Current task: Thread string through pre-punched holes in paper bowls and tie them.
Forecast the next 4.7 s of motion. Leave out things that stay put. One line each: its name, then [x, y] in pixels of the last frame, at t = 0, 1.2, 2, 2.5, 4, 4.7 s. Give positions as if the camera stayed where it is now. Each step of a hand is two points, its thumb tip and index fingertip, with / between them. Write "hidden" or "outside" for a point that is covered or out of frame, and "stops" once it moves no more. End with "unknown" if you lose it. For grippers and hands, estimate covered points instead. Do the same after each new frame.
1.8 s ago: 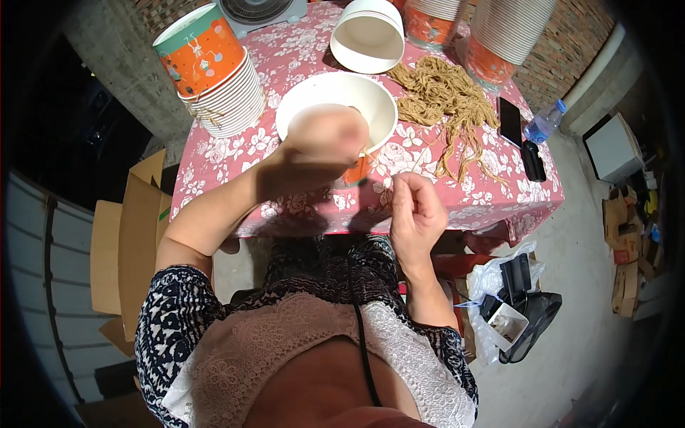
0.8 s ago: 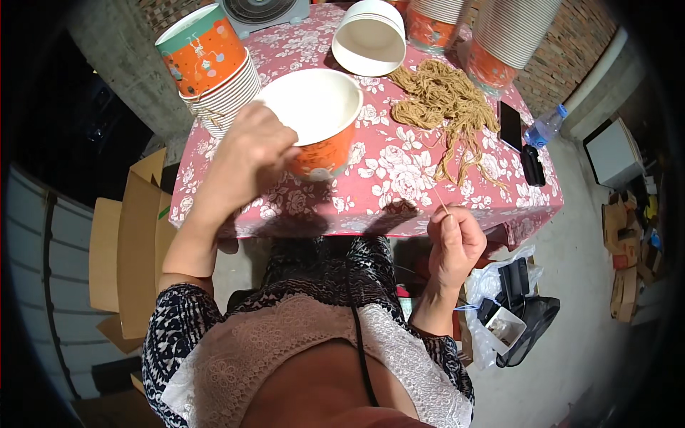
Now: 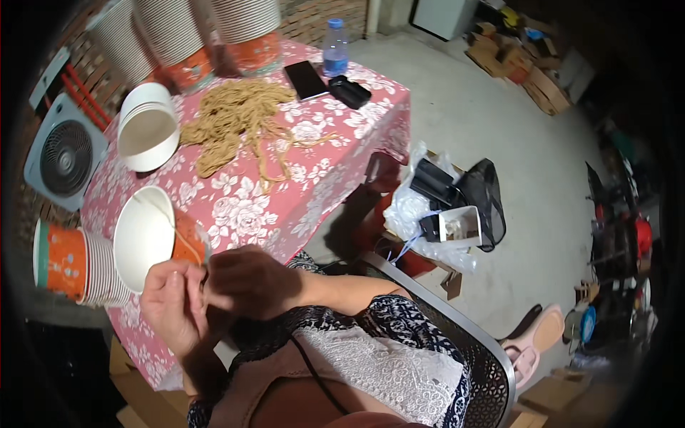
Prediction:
piece of tan string: [177, 232] [169, 255] [168, 252] [174, 244] stops
left hand: [172, 272]/[179, 263] [196, 307]/[182, 287] [189, 306]/[186, 301] [205, 314]/[198, 286] [195, 312]/[202, 323] [194, 311]/[206, 329]
right hand: [219, 302]/[222, 298] [206, 315]/[205, 309] [206, 304]/[210, 296] [214, 307]/[215, 300] [232, 276]/[210, 267] [213, 321]/[217, 310]

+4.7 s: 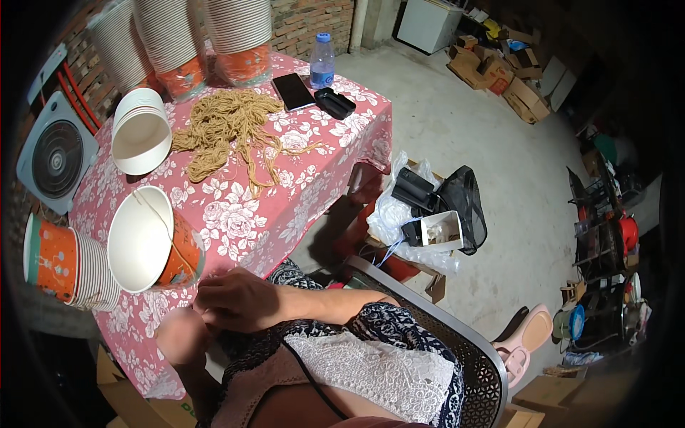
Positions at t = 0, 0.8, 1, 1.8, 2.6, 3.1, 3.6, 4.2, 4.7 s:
piece of tan string: [173, 245] [177, 243] [178, 241] [154, 206] [151, 208] [150, 206] [146, 209] [156, 218] [177, 245]
left hand: [186, 313]/[198, 333] [120, 333]/[96, 304] [124, 309]/[115, 284] [155, 272]/[150, 262] [143, 265]/[146, 261] [143, 261]/[145, 247] [173, 254]/[179, 251] [164, 251]/[160, 261] [162, 221]/[173, 232]
right hand: [207, 322]/[211, 311] [209, 290]/[211, 287] [213, 284]/[213, 281] [217, 245]/[220, 244] [205, 254]/[216, 259] [199, 253]/[209, 258] [191, 250]/[199, 251] [194, 256]/[191, 256] [203, 241]/[199, 230]

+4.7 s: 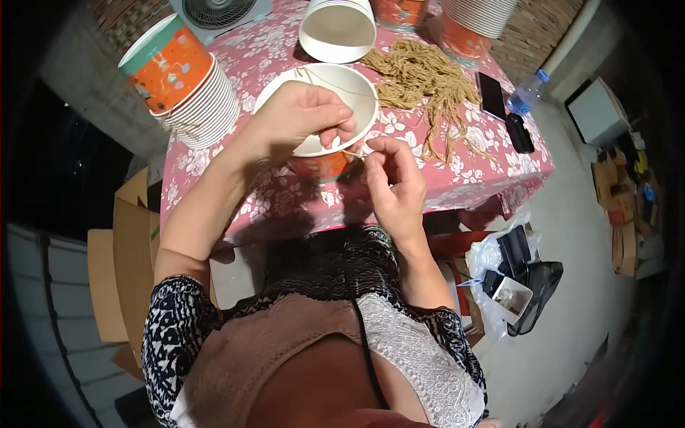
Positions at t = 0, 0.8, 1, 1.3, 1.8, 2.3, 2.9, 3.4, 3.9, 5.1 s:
orange paper bowl: [319, 120] [342, 118] [344, 117] [343, 117] [331, 116] [336, 111] [311, 119] [315, 115] [301, 118] [321, 120]
piece of tan string: [348, 144] [337, 102] [342, 101] [342, 96] [341, 101] [345, 90] [324, 89] [308, 88] [310, 100] [352, 138]
left hand: [349, 113]/[348, 129] [307, 131]/[316, 128] [316, 128]/[325, 123] [321, 119]/[326, 115] [310, 112]/[298, 118] [311, 117]/[301, 116] [295, 112]/[302, 98] [305, 105]/[304, 114] [299, 100]/[298, 109] [357, 125]/[346, 141]
right hand: [366, 158]/[369, 147] [339, 142]/[343, 136] [348, 139]/[344, 128] [347, 133]/[345, 122] [354, 156]/[364, 151] [331, 160]/[345, 146] [303, 115]/[313, 114] [319, 121]/[334, 117] [313, 124]/[326, 114] [393, 141]/[386, 133]

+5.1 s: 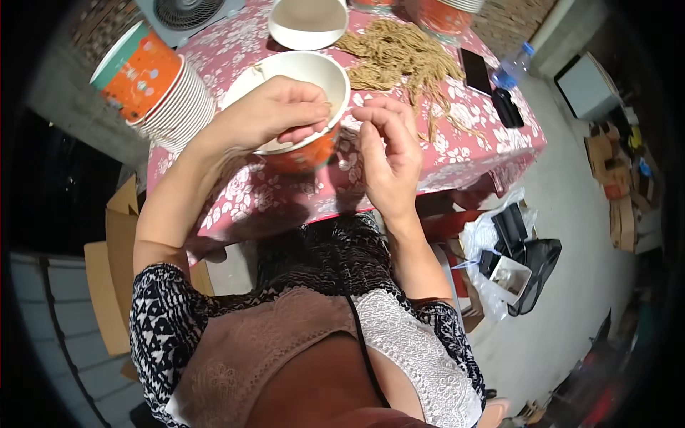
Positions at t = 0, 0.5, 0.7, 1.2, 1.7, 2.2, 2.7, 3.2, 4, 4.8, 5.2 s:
piece of tan string: [325, 124] [339, 121] [324, 110] hidden hidden hidden [331, 116] [335, 112] [333, 113] [326, 121] [326, 115]
left hand: [330, 110]/[319, 128] [340, 116]/[322, 134] [316, 105]/[304, 123] [307, 92]/[300, 106] [305, 98]/[297, 106] [309, 113]/[307, 112] [326, 116]/[313, 111] [328, 115]/[327, 108] [324, 114]/[322, 112] [313, 103]/[311, 105] [314, 115]/[321, 109]
right hand: [369, 124]/[361, 116] [351, 110]/[354, 107] [339, 115]/[343, 113] [322, 122]/[326, 119] [327, 121]/[335, 123] [345, 125]/[339, 112] [348, 119]/[342, 110] [342, 121]/[338, 114] [340, 126]/[345, 118] [345, 149]/[350, 145] [335, 133]/[337, 128]

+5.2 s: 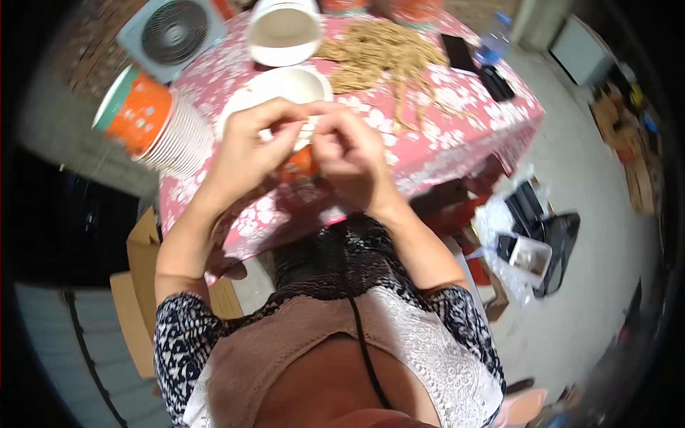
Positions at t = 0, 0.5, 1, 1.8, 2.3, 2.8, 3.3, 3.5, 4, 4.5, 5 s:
piece of tan string: [306, 124] [286, 100] [289, 107] [323, 138] [319, 143] [321, 137] [320, 139] stops
left hand: [295, 126]/[301, 120] [279, 126]/[280, 126] [281, 139]/[279, 137] [308, 149]/[301, 145] [307, 148]/[302, 145] [307, 147]/[301, 145] [307, 148]/[303, 145] [308, 149]/[304, 146] [311, 148]/[305, 144] [305, 143]/[304, 138] [317, 156]/[305, 141]
right hand: [318, 139]/[317, 135] [303, 136]/[312, 129] [305, 133]/[312, 129] [337, 130]/[335, 128] [335, 130]/[335, 129] [337, 129]/[334, 133] [330, 128]/[335, 127] [329, 133]/[336, 133] [324, 149]/[322, 137] [328, 142]/[321, 139] [328, 141]/[318, 138]

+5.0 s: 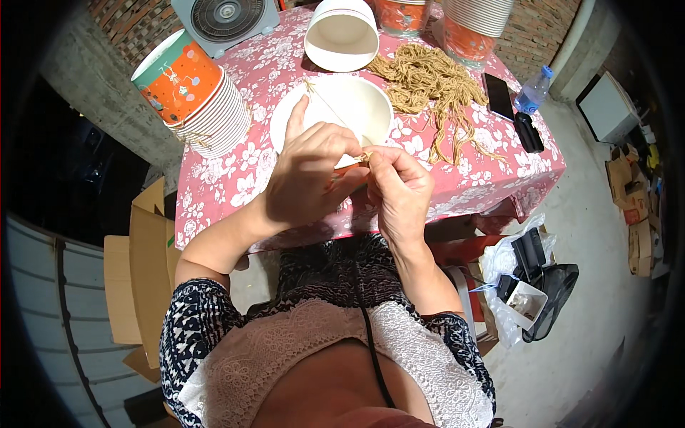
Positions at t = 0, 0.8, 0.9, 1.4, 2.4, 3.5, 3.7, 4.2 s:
orange paper bowl: [332, 127] [332, 128] [331, 128] [343, 141] [337, 139] [250, 157] [149, 127] [183, 47]
piece of tan string: [362, 152] [360, 133] [364, 129] [372, 114] [366, 113] [232, 153] [204, 165] [206, 80]
left hand: [362, 170]/[354, 153] [342, 165]/[344, 162] [336, 165]/[342, 164] [299, 161]/[315, 159] [288, 194]/[256, 149] [244, 208]/[174, 159] [141, 167]/[93, 143] [154, 26]/[142, 41]
right hand: [374, 158]/[364, 153] [383, 152]/[376, 141] [394, 146]/[387, 133] [414, 133]/[406, 122] [370, 174]/[381, 153] [381, 165]/[371, 152] [394, 158]/[381, 155] [380, 167]/[368, 172]

